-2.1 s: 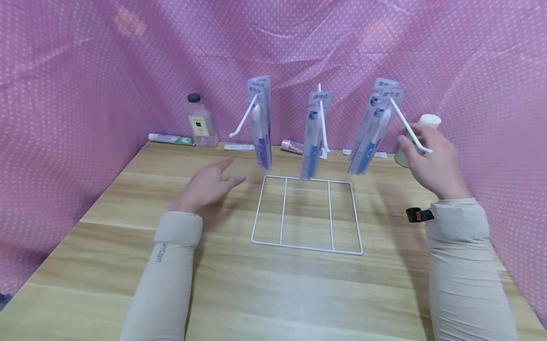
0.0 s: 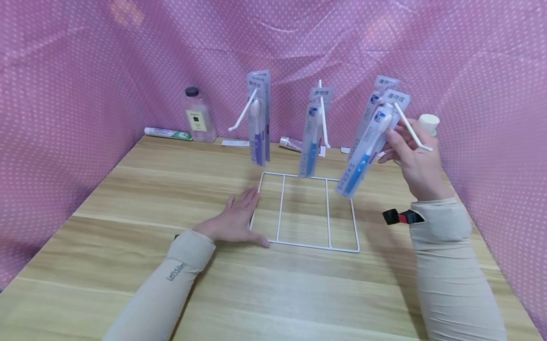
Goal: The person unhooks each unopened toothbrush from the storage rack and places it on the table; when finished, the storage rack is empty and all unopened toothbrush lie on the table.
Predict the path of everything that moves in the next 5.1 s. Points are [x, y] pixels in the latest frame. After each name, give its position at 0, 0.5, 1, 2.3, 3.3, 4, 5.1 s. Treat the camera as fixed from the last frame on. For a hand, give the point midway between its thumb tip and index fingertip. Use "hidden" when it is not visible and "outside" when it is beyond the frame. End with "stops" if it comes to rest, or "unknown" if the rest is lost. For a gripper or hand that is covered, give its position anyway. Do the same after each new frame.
packaged blue toothbrush: [370, 147] [386, 165] [396, 182] [399, 189] [379, 210] [381, 213] [388, 217]
right hand: [381, 127] [395, 143] [408, 165] [404, 163] [376, 187] [376, 190] [397, 124]

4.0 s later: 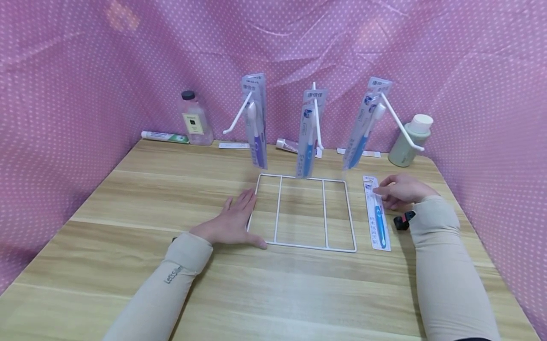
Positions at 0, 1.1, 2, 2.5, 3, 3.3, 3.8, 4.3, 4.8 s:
packaged blue toothbrush: [364, 128] [364, 128] [364, 129] [367, 135] [377, 158] [380, 164] [383, 179] [390, 191] [417, 209]
right hand: [372, 190] [390, 124] [381, 119] [377, 120] [389, 118] [395, 126] [402, 141] [408, 154] [436, 167]

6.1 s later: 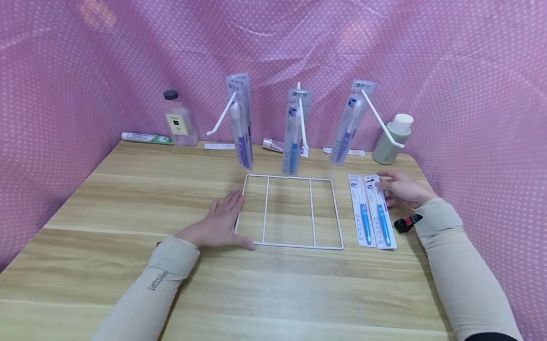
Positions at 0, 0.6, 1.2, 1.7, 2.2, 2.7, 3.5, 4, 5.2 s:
packaged purple toothbrush: [350, 124] [350, 124] [350, 124] [350, 124] [350, 123] [351, 131] [375, 186] [369, 191] [389, 193]
right hand: [372, 179] [370, 181] [369, 184] [369, 138] [371, 86] [362, 95] [391, 133] [392, 144] [410, 158]

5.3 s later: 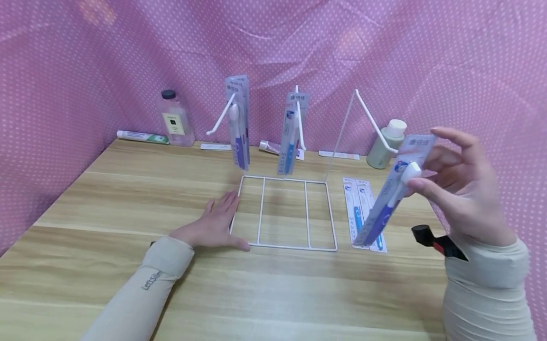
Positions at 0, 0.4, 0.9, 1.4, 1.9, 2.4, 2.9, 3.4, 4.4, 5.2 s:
packaged purple toothbrush: [392, 192] [398, 197] [392, 213] [389, 215] [388, 217] [387, 217] [386, 217] [381, 222] stops
packaged blue toothbrush: [291, 134] [291, 134] [291, 134] [291, 134] [291, 134] [291, 134] [291, 134] [291, 134] [289, 136] [300, 160]
right hand: [413, 158] [402, 155] [379, 176] [377, 182] [376, 184] [375, 185] [373, 185] [325, 151] [296, 108] [301, 128]

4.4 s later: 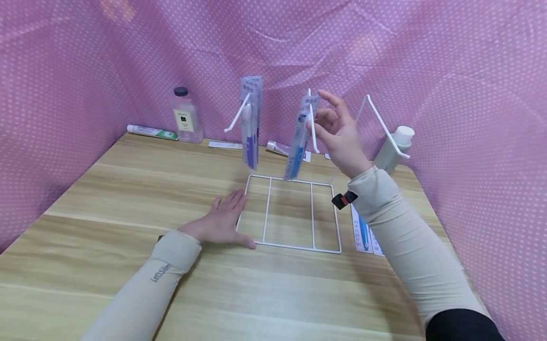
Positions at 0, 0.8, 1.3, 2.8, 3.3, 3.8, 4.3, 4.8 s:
packaged blue toothbrush: [301, 137] [311, 162] [314, 184] [411, 208] [409, 214] [408, 218] [405, 221] [407, 223]
right hand: [309, 110] [314, 131] [316, 153] [409, 167] [403, 175] [398, 181] [395, 188] [394, 192]

